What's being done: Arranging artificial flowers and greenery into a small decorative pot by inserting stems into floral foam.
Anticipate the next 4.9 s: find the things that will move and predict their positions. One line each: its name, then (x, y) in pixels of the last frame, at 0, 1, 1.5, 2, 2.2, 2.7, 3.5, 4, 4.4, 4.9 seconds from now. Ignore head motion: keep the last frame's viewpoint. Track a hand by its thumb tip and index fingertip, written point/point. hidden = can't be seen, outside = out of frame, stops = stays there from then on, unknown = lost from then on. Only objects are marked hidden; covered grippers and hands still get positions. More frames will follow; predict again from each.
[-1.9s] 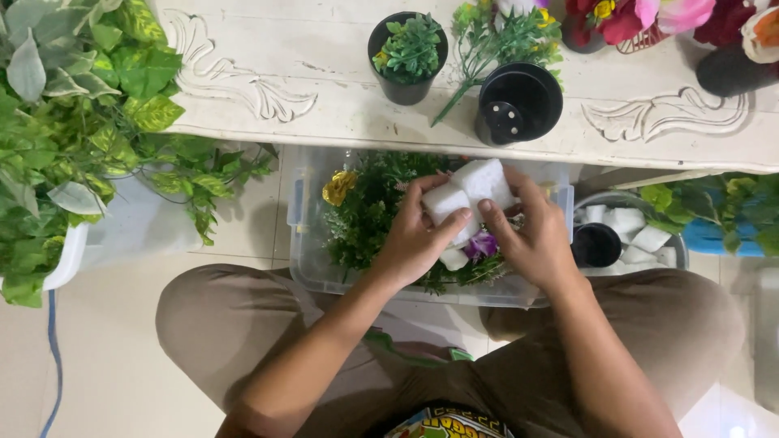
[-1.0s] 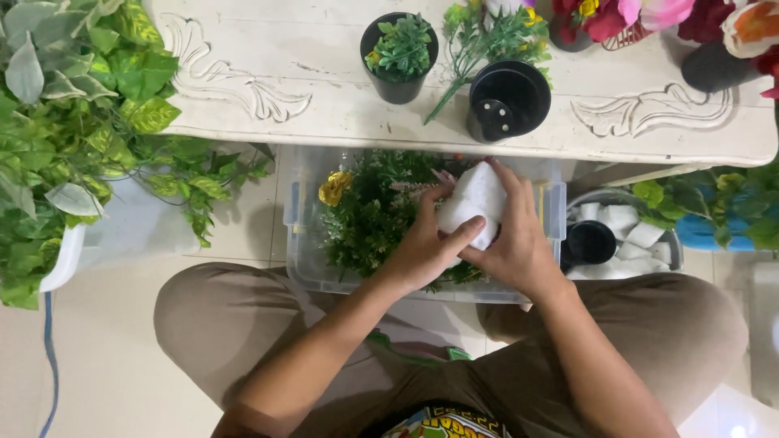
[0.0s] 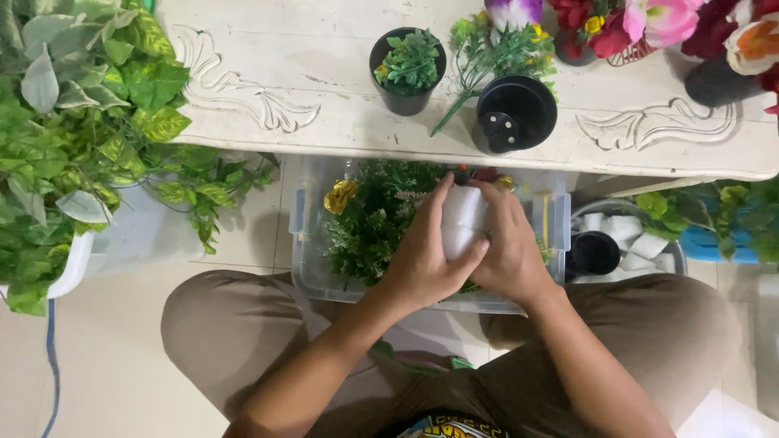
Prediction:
white foam blocks: (464, 221) (464, 209) (462, 215) (462, 205) (460, 206) (468, 187) (474, 200) (492, 222) (509, 209) (534, 204)
left hand: (487, 246)/(452, 178) (478, 241)/(459, 180) (473, 235)/(485, 200) (465, 228)/(488, 210) (465, 228)/(487, 211) (474, 215)/(490, 197) (482, 221)/(506, 212) (494, 233)/(522, 213) (527, 221)/(510, 177) (534, 198)/(520, 167)
right hand: (460, 244)/(477, 181) (495, 215)/(488, 174) (476, 224)/(485, 214) (446, 363)/(453, 359) (410, 362)/(424, 367) (402, 346)/(421, 354) (404, 366)/(413, 358) (449, 327)/(449, 324) (491, 271)/(538, 196) (492, 237)/(562, 164)

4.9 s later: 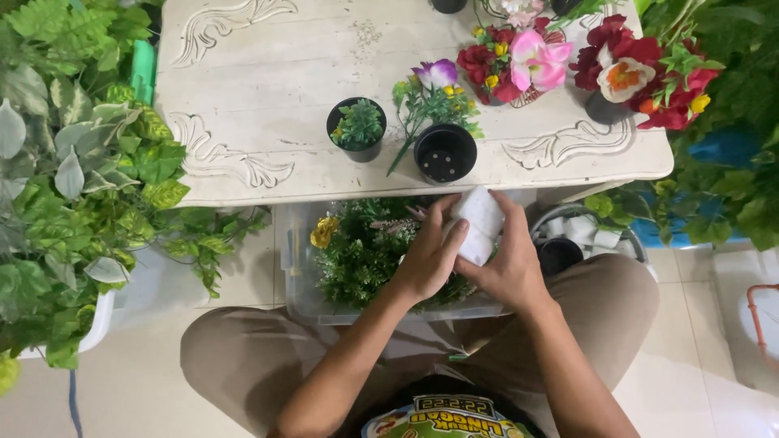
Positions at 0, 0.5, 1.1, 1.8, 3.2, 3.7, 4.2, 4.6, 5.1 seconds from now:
white foam blocks: (476, 225) (487, 203) (488, 193) (478, 199) (456, 186) (460, 182) (458, 184) (452, 175) (457, 170)
black plastic pot: (446, 155) (453, 153) (441, 174) (461, 203) (450, 189) (452, 187) (451, 188) (449, 181) (452, 177)
left hand: (468, 223)/(462, 197) (445, 190)/(455, 169) (452, 211)/(444, 189) (464, 216)/(450, 162) (456, 195)/(430, 157) (463, 197)/(434, 158) (457, 198)/(431, 163) (470, 185)/(429, 163) (465, 186)/(432, 161)
right hand: (449, 255)/(495, 190) (458, 225)/(509, 171) (457, 211)/(518, 158) (448, 223)/(508, 161) (450, 224)/(478, 158) (473, 175)/(480, 174) (468, 178)/(473, 157) (464, 170)/(471, 152) (466, 165)/(471, 145)

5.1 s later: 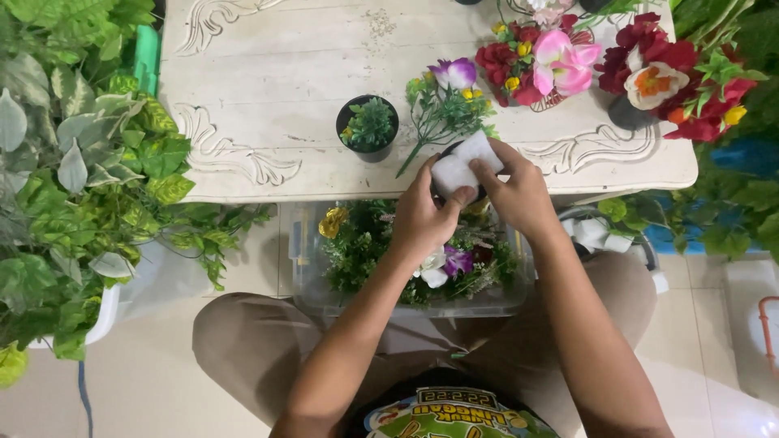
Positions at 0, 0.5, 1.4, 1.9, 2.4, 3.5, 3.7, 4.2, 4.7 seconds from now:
white foam blocks: (466, 168) (463, 169) (462, 162) (462, 163) (456, 167) (452, 166) (455, 165) (451, 178) (449, 172)
left hand: (475, 187)/(440, 157) (463, 196)/(441, 162) (457, 179)/(444, 151) (453, 168)/(442, 156) (453, 172)/(443, 161) (453, 167)/(440, 159) (452, 170)/(442, 156) (445, 171)/(443, 153) (437, 167)/(434, 148)
right hand: (475, 163)/(482, 141) (472, 165)/(478, 144) (479, 158)/(482, 142) (473, 146)/(480, 155) (469, 161)/(481, 146) (470, 145)/(471, 137) (467, 158)/(472, 152) (467, 169)/(470, 161) (458, 160)/(464, 156)

